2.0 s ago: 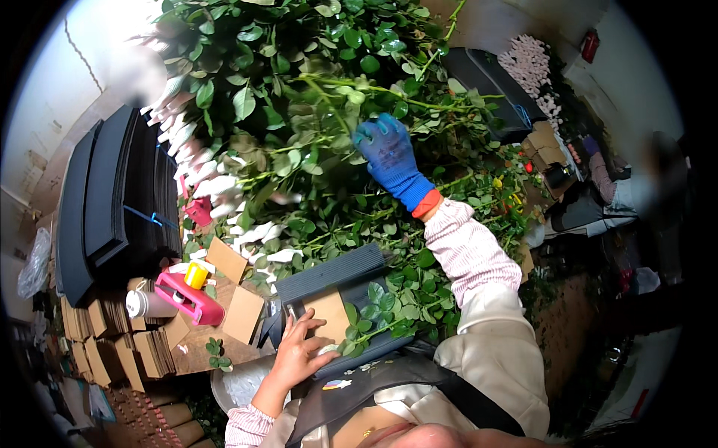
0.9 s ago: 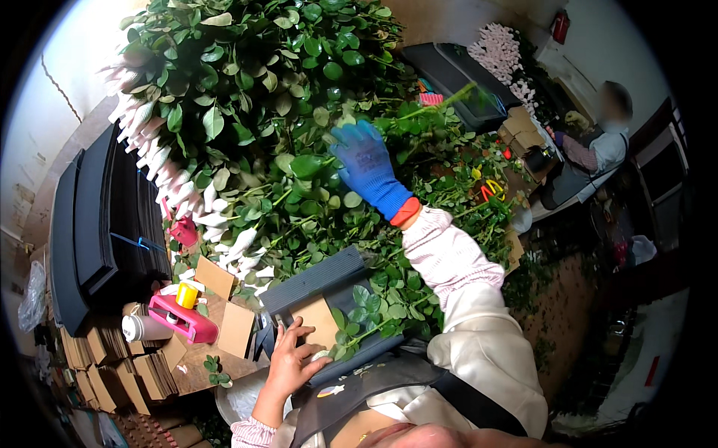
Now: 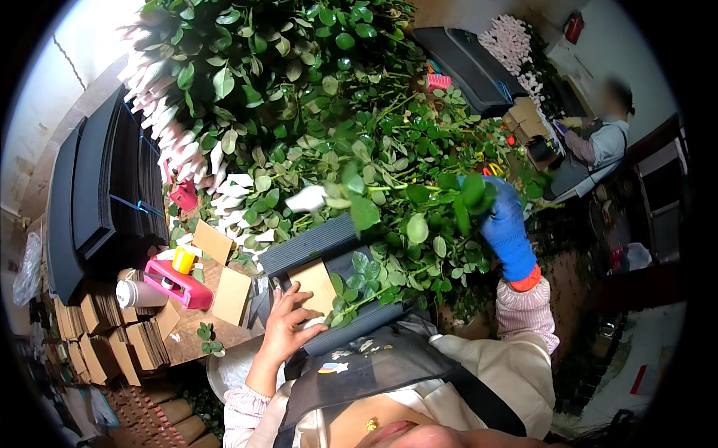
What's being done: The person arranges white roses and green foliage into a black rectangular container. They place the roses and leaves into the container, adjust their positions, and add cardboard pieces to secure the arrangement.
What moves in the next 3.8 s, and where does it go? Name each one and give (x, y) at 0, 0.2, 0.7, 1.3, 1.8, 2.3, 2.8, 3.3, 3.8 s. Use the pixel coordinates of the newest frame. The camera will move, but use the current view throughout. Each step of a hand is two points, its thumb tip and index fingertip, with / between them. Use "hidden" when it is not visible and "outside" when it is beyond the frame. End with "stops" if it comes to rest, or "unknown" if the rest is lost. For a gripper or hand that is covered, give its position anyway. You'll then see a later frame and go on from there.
leafy rose with white bud: (404, 199) (392, 257) (385, 289) (385, 289) hidden hidden hidden hidden hidden
leafy rose with white bud: hidden hidden hidden (308, 186) (381, 259) (377, 273) (381, 268) (381, 268) hidden
leafy rose with white bud: hidden hidden hidden hidden hidden hidden (314, 170) (338, 165) (375, 248)
left hand: (324, 330)/(319, 316) (327, 329)/(303, 289) (326, 330)/(320, 302) (317, 319)/(318, 302) (313, 316)/(286, 277) (315, 313)/(304, 296) (308, 300)/(307, 290) (309, 299)/(308, 291) (312, 301)/(289, 274)
right hand: (471, 209)/(452, 187) (449, 229)/(433, 222) (376, 185)/(371, 175) (340, 173)/(328, 158) (433, 241)/(415, 234) (387, 204)/(380, 192) (348, 167)/(335, 151) (367, 167)/(360, 152) (429, 215)/(404, 208)

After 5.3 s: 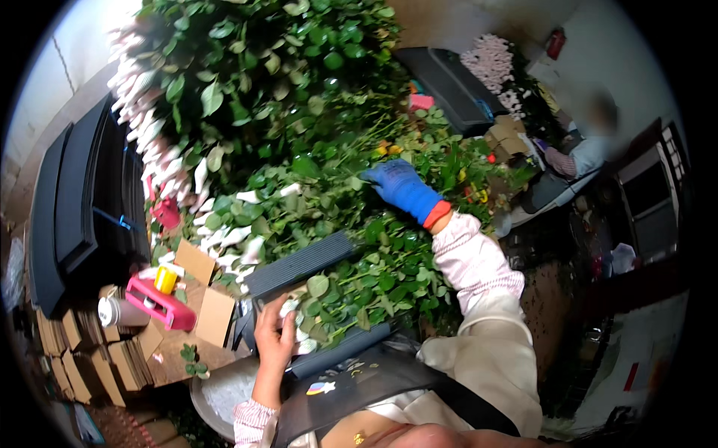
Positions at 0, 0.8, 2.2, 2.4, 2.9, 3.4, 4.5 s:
leafy rose with white bud: hidden (324, 162) (321, 281) (320, 282) (325, 276) (324, 278) (329, 279)
left hand: (293, 314)/(286, 298) (288, 312)/(282, 294) (293, 298)/(288, 297) (276, 303)/(280, 311) (277, 309)/(280, 311) (279, 314)/(281, 321) (292, 335)/(291, 339)
right hand: (376, 180)/(360, 174) (348, 159)/(333, 153) (323, 288)/(317, 274) (325, 286)/(319, 272) (323, 290)/(322, 273) (326, 307)/(319, 273) (335, 331)/(333, 319)

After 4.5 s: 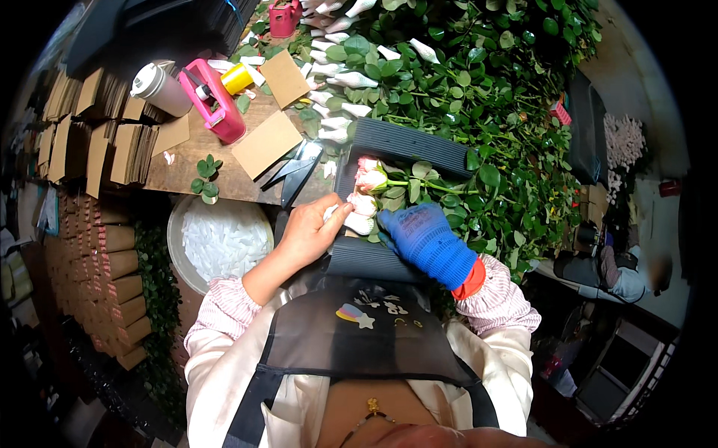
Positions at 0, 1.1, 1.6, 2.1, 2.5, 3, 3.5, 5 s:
brown cardboard piece: (267, 144) (267, 144) (267, 144) (267, 144) (267, 144) (267, 144) (267, 144) (376, 199)
left hand: (348, 211)/(339, 214) (362, 243)/(363, 190) (367, 225)/(356, 196) (370, 209)/(359, 188) (370, 206)/(358, 182) (370, 190)/(362, 174) (370, 191)/(363, 176) (377, 226)/(390, 171)
right hand: (384, 236)/(390, 223) (387, 226)/(389, 211) (392, 205)/(394, 192) (384, 213)/(390, 199) (387, 191)/(394, 181) (403, 195)/(397, 176) (390, 194)/(382, 165) (395, 194)/(394, 203)

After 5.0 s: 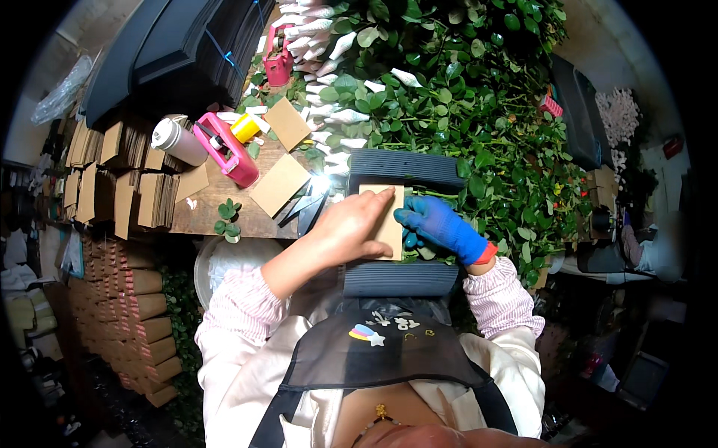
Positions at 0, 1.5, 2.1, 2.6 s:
brown cardboard piece: (383, 222) (380, 191) hidden hidden
metal stapler: (313, 206) (313, 206) (309, 199) (335, 213)
left hand: (385, 245)/(389, 193) (392, 239)/(400, 218) (327, 222)/(311, 201) (324, 248)/(328, 216)
right hand: (399, 215)/(400, 224) (403, 168)/(401, 139) (418, 236)/(398, 210) (421, 239)/(400, 209)

